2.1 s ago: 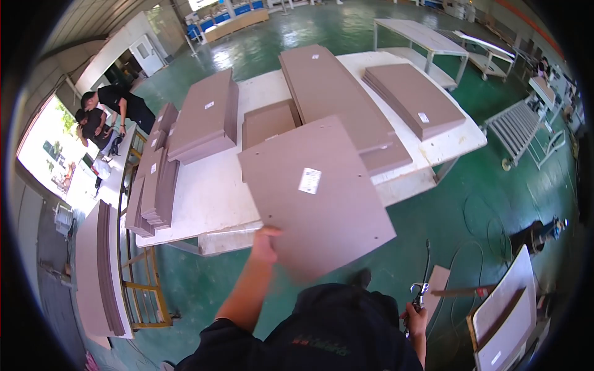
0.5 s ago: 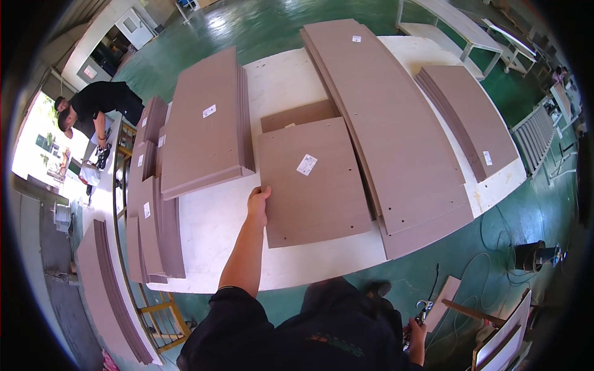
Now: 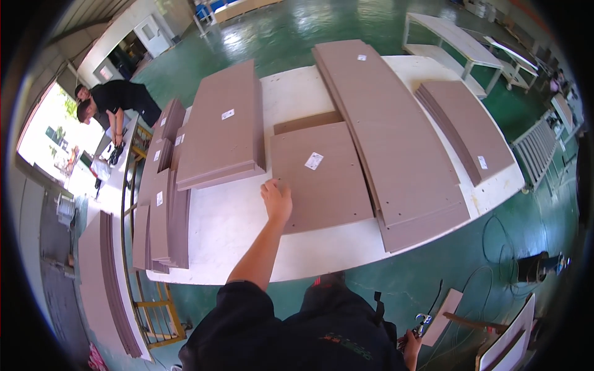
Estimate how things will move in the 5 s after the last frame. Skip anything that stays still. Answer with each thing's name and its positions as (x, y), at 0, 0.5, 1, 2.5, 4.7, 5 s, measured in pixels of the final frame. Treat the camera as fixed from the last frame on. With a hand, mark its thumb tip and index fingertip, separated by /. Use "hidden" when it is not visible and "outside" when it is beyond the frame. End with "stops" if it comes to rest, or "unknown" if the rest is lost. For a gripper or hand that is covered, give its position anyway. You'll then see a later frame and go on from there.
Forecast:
air blow gun with long nozzle: (423, 321) outside outside outside outside outside
left hand: (286, 186)/(275, 183) (384, 304)/(383, 301) (444, 325)/(442, 323) outside unknown
right hand: (410, 330)/(407, 336) outside outside outside outside outside

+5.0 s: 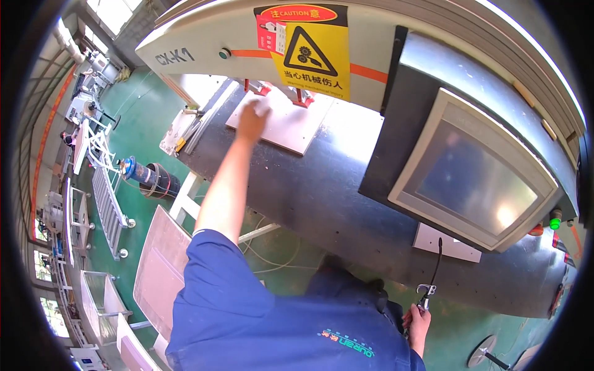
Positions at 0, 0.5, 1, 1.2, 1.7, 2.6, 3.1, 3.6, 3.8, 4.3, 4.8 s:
square brown panel with label: (281, 118) (280, 133) (272, 167) (274, 166) (277, 160) (271, 127) (270, 123) (269, 139) stops
square brown panel with label: (447, 241) (447, 241) (447, 241) (447, 241) (447, 241) (447, 241) (447, 241) (447, 241) (447, 241) (447, 241) (462, 224)
air blow gun with long nozzle: (427, 292) (399, 277) (376, 265) (375, 268) (385, 263) (381, 265) (385, 265) (380, 265) (382, 267) (400, 273) (433, 305)
left hand: (269, 109)/(257, 103) (299, 182)/(295, 164) (249, 198)/(234, 185) (267, 200)/(240, 184) (282, 201)/(265, 183) (291, 165)/(269, 147) (288, 159)/(267, 143) (247, 92)/(225, 79) (250, 77)/(228, 55) (280, 113)/(273, 108) (423, 244)/(430, 216)
right hand: (414, 304)/(410, 312) (393, 292)/(394, 299) (377, 283)/(383, 285) (374, 285)/(378, 288) (379, 282)/(383, 288) (378, 281)/(383, 287) (381, 281)/(385, 288) (377, 282)/(383, 288) (379, 282)/(383, 288) (394, 289)/(394, 296) (420, 319)/(417, 327)

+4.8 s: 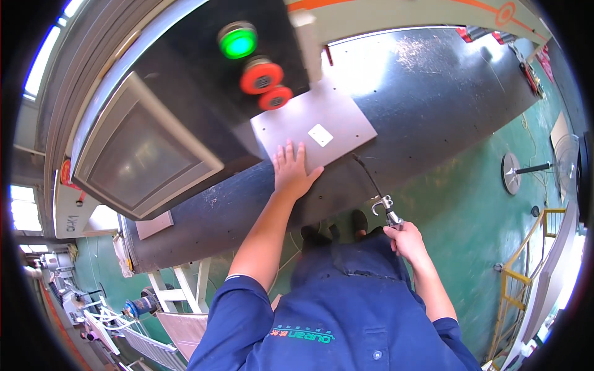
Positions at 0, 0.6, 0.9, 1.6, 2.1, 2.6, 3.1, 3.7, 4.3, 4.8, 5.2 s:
square brown panel with label: (313, 125) (316, 143) (326, 156) (318, 159) (325, 187) (317, 204) (306, 205) (322, 192) (332, 182) (330, 163) (307, 123)
air blow gun with long nozzle: (386, 206) (416, 209) (419, 208) (407, 189) (417, 188) (414, 190) (411, 200) (415, 191) (422, 190) (410, 196) (416, 203)
left hand: (319, 169)/(301, 144) (335, 202)/(314, 179) (353, 218)/(341, 198) (349, 208)/(339, 208) (323, 229)/(326, 225) (283, 251)/(295, 246) (273, 255)/(284, 250) (283, 236)/(294, 237) (294, 228)/(286, 234) (342, 233)/(324, 208) (306, 168)/(288, 151)
right hand: (388, 228)/(393, 238) (419, 228)/(422, 236) (423, 225)/(427, 233) (419, 203)/(430, 208) (422, 204)/(431, 212) (418, 209)/(424, 217) (414, 219)/(418, 226) (417, 210)/(423, 218) (423, 209)/(429, 221) (412, 217)/(415, 224) (417, 223)/(419, 230)

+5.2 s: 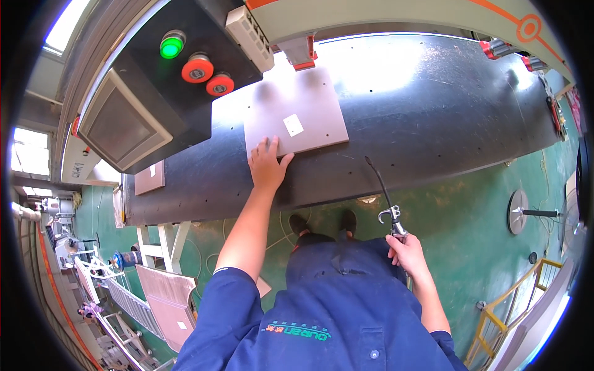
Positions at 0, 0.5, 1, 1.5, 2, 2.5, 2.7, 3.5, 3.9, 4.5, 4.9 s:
square brown panel with label: (149, 175) (149, 175) (149, 175) (149, 175) (149, 175) (149, 175) (149, 175) (149, 175) (149, 175) (149, 194) (166, 195)
air blow gun with long nozzle: (394, 216) (393, 213) (391, 208) (437, 129) (444, 85) (451, 84) (466, 89) (466, 89) (303, 210) (245, 195) (245, 196)
left hand: (290, 157)/(276, 137) (291, 152)/(276, 134) (294, 156)/(282, 144) (295, 230)/(294, 224) (266, 253)/(268, 256) (265, 241)/(268, 241) (269, 240)/(269, 240) (198, 182)/(203, 181) (188, 173)/(173, 172) (224, 195)/(206, 187) (186, 219)/(178, 223)
right hand: (389, 237)/(390, 245) (387, 234)/(388, 241) (385, 230)/(386, 236) (437, 150)/(428, 160) (446, 105)/(437, 122) (455, 105)/(445, 119) (470, 109)/(459, 120) (470, 109)/(459, 121) (310, 223)/(317, 234) (249, 203)/(263, 209) (251, 205)/(263, 210)

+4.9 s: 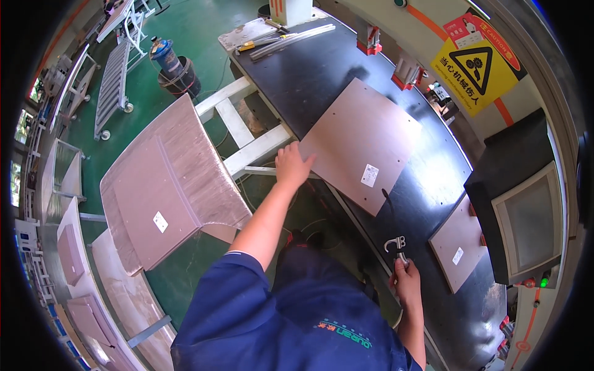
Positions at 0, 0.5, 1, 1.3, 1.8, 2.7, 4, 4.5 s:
square brown panel with label: (360, 143) (366, 158) (371, 170) (378, 172) (373, 176) (372, 195) (371, 139) (366, 133)
air blow gun with long nozzle: (399, 246) (404, 255) (417, 249) (417, 254) (404, 284) (391, 287) (388, 283) (385, 280)
left hand: (312, 158)/(297, 144) (328, 198)/(315, 182) (341, 192)/(331, 174) (345, 162)/(336, 148) (374, 127)/(361, 112) (409, 207)/(415, 193) (331, 179)/(347, 167) (357, 184)/(351, 155)
right hand: (399, 259)/(396, 270) (403, 266)/(398, 275) (417, 260)/(411, 270) (416, 265)/(410, 274) (401, 292)/(393, 298) (387, 298)/(379, 306) (382, 293)/(375, 301) (381, 291)/(375, 300)

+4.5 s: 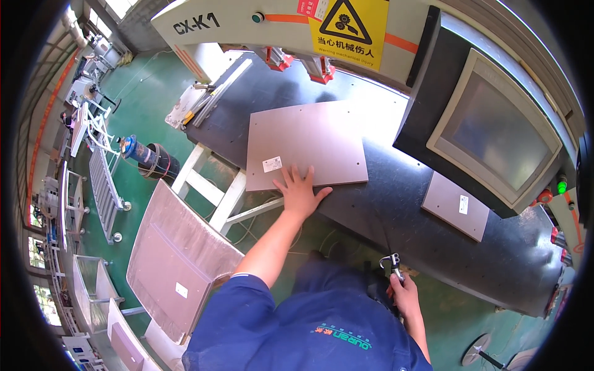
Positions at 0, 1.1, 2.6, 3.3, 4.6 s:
square brown panel with label: (307, 143) (296, 93) (303, 99) stops
square brown panel with label: (458, 204) (458, 204) (458, 204) (458, 204) (468, 226)
air blow gun with long nozzle: (394, 263) (412, 229) (408, 252) (410, 256) (457, 298)
left hand: (326, 189)/(309, 167) (311, 128)/(293, 114) (279, 65)/(253, 49) (280, 54)/(270, 43) (407, 262)/(413, 241)
right hand: (393, 275)/(393, 285) (410, 243)/(411, 255) (405, 266)/(405, 275) (408, 267)/(406, 275) (454, 308)/(447, 316)

